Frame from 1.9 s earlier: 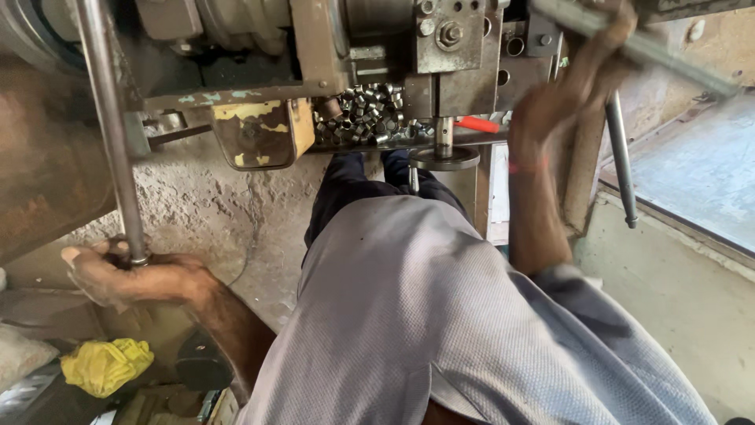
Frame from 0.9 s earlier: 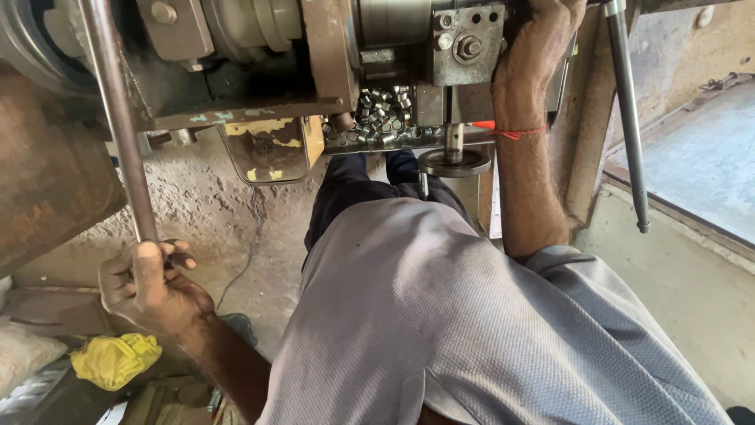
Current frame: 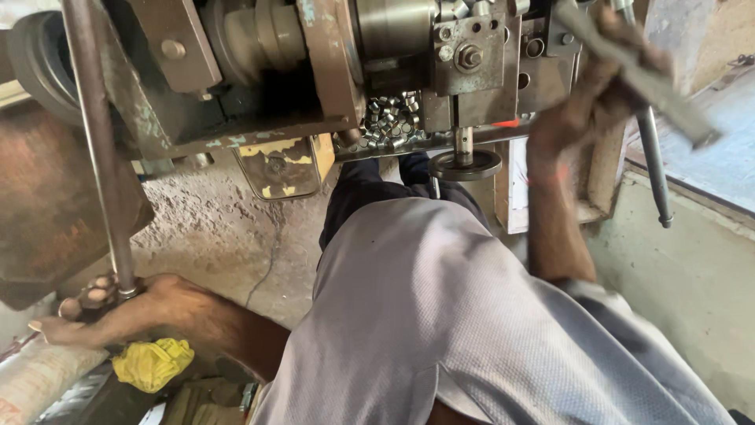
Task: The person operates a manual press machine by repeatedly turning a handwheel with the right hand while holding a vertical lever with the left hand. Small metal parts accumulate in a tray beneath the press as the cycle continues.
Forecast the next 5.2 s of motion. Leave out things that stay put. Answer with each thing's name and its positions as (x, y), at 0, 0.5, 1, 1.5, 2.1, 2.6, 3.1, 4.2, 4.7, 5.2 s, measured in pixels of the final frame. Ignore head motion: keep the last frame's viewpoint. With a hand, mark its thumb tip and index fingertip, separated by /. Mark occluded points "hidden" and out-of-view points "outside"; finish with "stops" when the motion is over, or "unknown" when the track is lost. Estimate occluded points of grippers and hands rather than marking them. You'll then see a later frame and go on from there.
long steel lever: (100, 148) (101, 143) (101, 144) (101, 145) (125, 152) (127, 139) (110, 119) (118, 128) stops
dark metal handwheel: (465, 164) (465, 164) (484, 171) (477, 168) (463, 164) (480, 160) (496, 141) (483, 131) (483, 139) (483, 147)
flat grey metal bar: (637, 73) (517, 181) hidden hidden hidden hidden hidden hidden hidden hidden
left hand: (45, 324)/(80, 307) (33, 317)/(69, 307) (28, 316)/(65, 305) (38, 312)/(62, 300) (78, 308)/(103, 301) (65, 304)/(95, 300) (46, 302)/(55, 293) (51, 300)/(76, 297) stops
right hand: (606, 62)/(650, 46) (519, 163)/(512, 166) (437, 222)/(428, 201) (451, 206)/(450, 216) (442, 186)/(434, 174) (434, 189)/(430, 180) (482, 199)/(471, 198) (496, 175)/(479, 191) (532, 177)/(491, 188) (544, 175)/(508, 198)

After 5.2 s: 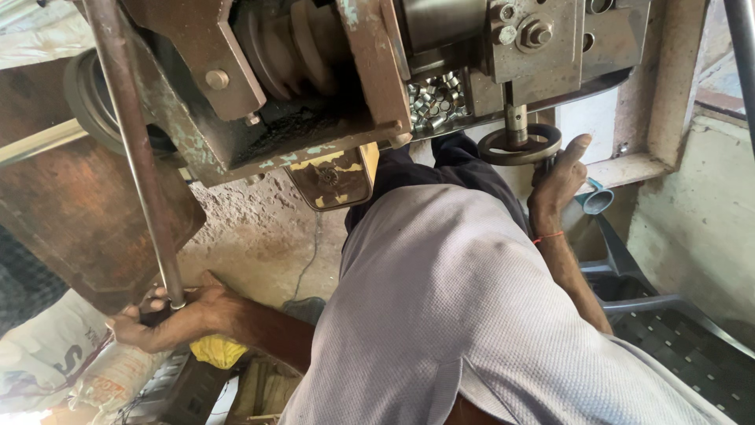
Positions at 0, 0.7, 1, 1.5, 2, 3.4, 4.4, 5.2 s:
left hand: (117, 320)/(134, 315) (105, 329)/(138, 326) (106, 333)/(136, 324) stops
right hand: (589, 141)/(547, 169) (519, 156)/(512, 156) (481, 175)/(490, 167) (486, 160)/(489, 153) (485, 165)/(486, 170) (530, 162)/(519, 163) (487, 167)/(484, 165) (576, 143)/(541, 173)

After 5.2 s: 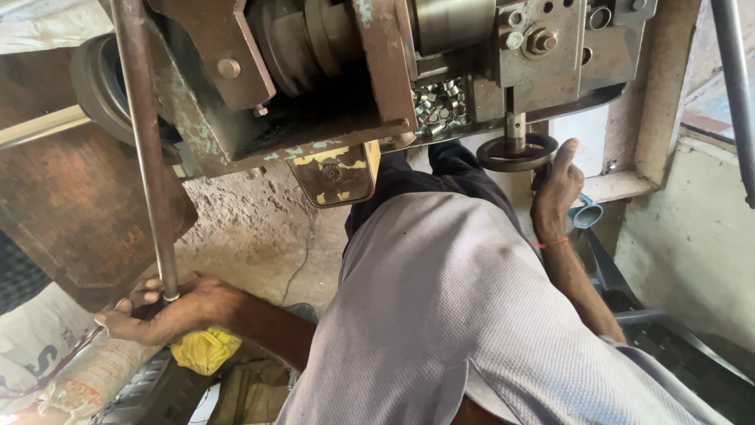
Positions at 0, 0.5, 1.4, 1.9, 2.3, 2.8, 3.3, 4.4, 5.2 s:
right hand: (577, 147)/(541, 175) (528, 170)/(524, 170) (501, 160)/(501, 149) (582, 136)/(535, 148) (489, 158)/(487, 158) (500, 165)/(499, 162) (513, 172)/(508, 160) (591, 144)/(550, 176) (498, 172)/(494, 166)

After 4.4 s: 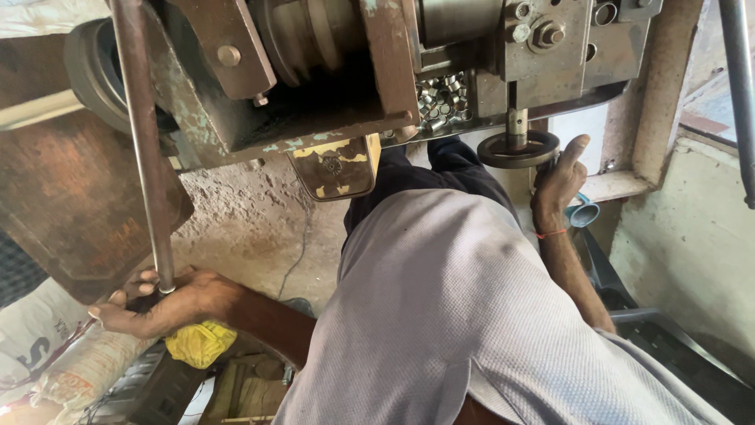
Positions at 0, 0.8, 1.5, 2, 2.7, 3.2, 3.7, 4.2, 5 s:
left hand: (96, 310)/(124, 297) (106, 321)/(124, 300) (94, 317)/(108, 301) (107, 315)/(98, 299) (97, 314)/(121, 300) (113, 314)/(135, 302) (94, 312)/(118, 303) stops
right hand: (592, 141)/(550, 172) (498, 169)/(494, 163) (500, 163)/(495, 155) (579, 142)/(535, 152) (497, 156)/(493, 149) (511, 154)/(508, 140) (513, 160)/(509, 147) (575, 145)/(534, 153) (537, 163)/(527, 167)

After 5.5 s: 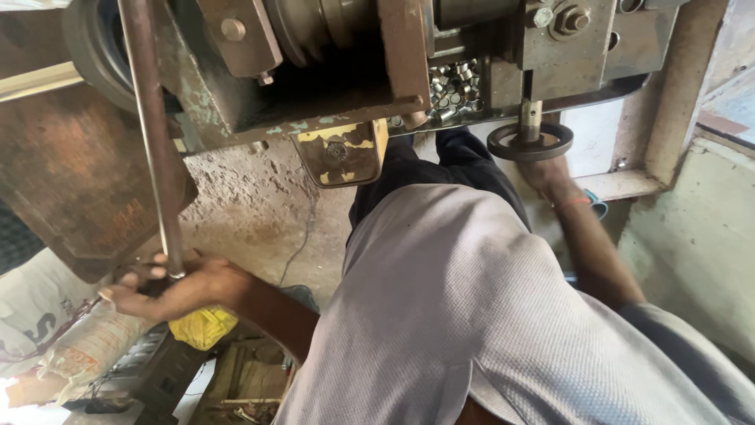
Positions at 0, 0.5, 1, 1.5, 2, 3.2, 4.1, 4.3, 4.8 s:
left hand: (112, 294)/(135, 278) (105, 291)/(129, 287) (111, 296)/(117, 278) (109, 290)/(130, 283) (111, 302)/(132, 284) (105, 294)/(118, 278) (102, 292)/(125, 280) (112, 299)/(136, 285) (103, 292)/(122, 282)
right hand: (519, 153)/(517, 150) (503, 158)/(502, 155) (601, 130)/(549, 146) (510, 145)/(506, 151) (517, 151)/(518, 143) (601, 128)/(553, 143) (498, 168)/(494, 164) (526, 144)/(522, 127) (524, 148)/(523, 140)

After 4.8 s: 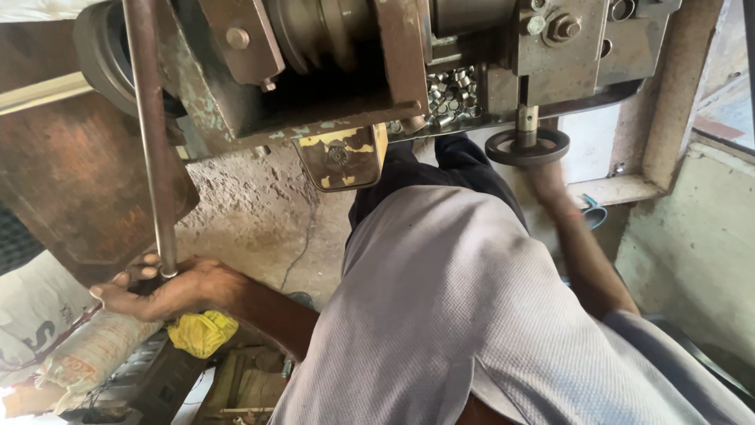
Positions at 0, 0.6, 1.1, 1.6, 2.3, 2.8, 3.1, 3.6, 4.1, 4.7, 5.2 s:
long steel lever: (152, 136) (159, 138) (157, 135) (160, 138) (154, 136) (162, 137) (159, 135) (157, 137) (169, 141) (160, 139) (159, 139)
left hand: (105, 294)/(124, 284) (103, 294)/(130, 282) (105, 296)/(122, 280) (120, 297)/(128, 282) (100, 299)/(124, 286) (107, 295)/(123, 283) (109, 297)/(126, 283) (102, 297)/(125, 285) (118, 300)/(135, 287) (108, 298)/(125, 284) (103, 299)/(129, 284)
right hand: (521, 156)/(519, 149) (592, 139)/(542, 149) (488, 159)/(487, 151) (498, 174)/(505, 157) (494, 169)/(504, 154) (587, 142)/(543, 143) (592, 145)/(551, 173) (551, 161)/(534, 173) (512, 159)/(507, 153) (515, 160)/(505, 167) (592, 140)/(545, 157)

